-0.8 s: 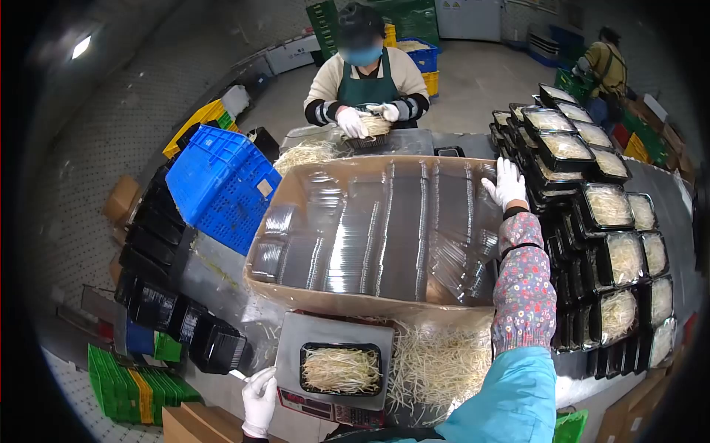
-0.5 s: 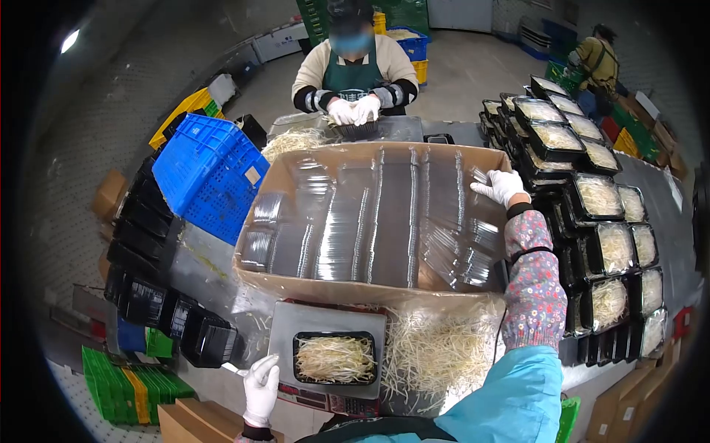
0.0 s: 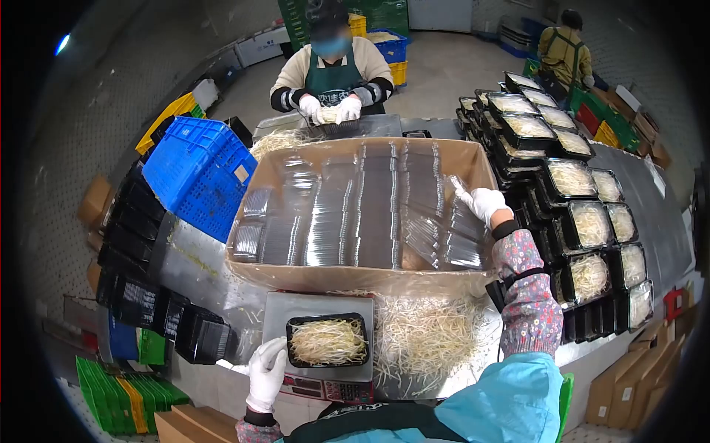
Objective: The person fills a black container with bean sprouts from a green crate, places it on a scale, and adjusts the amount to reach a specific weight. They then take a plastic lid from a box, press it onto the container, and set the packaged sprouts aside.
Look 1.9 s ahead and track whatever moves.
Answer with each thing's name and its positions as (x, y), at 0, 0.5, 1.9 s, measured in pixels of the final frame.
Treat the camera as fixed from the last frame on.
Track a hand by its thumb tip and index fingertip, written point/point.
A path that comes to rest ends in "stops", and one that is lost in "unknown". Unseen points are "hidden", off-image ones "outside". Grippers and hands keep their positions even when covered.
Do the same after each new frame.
clear plastic lid: (464, 197) (462, 209) (315, 317)
left hand: (284, 355)/(284, 344) (271, 358)/(272, 348) (224, 348)/(273, 339)
right hand: (458, 193)/(475, 205) (469, 238)/(476, 232) (390, 336)/(382, 317)

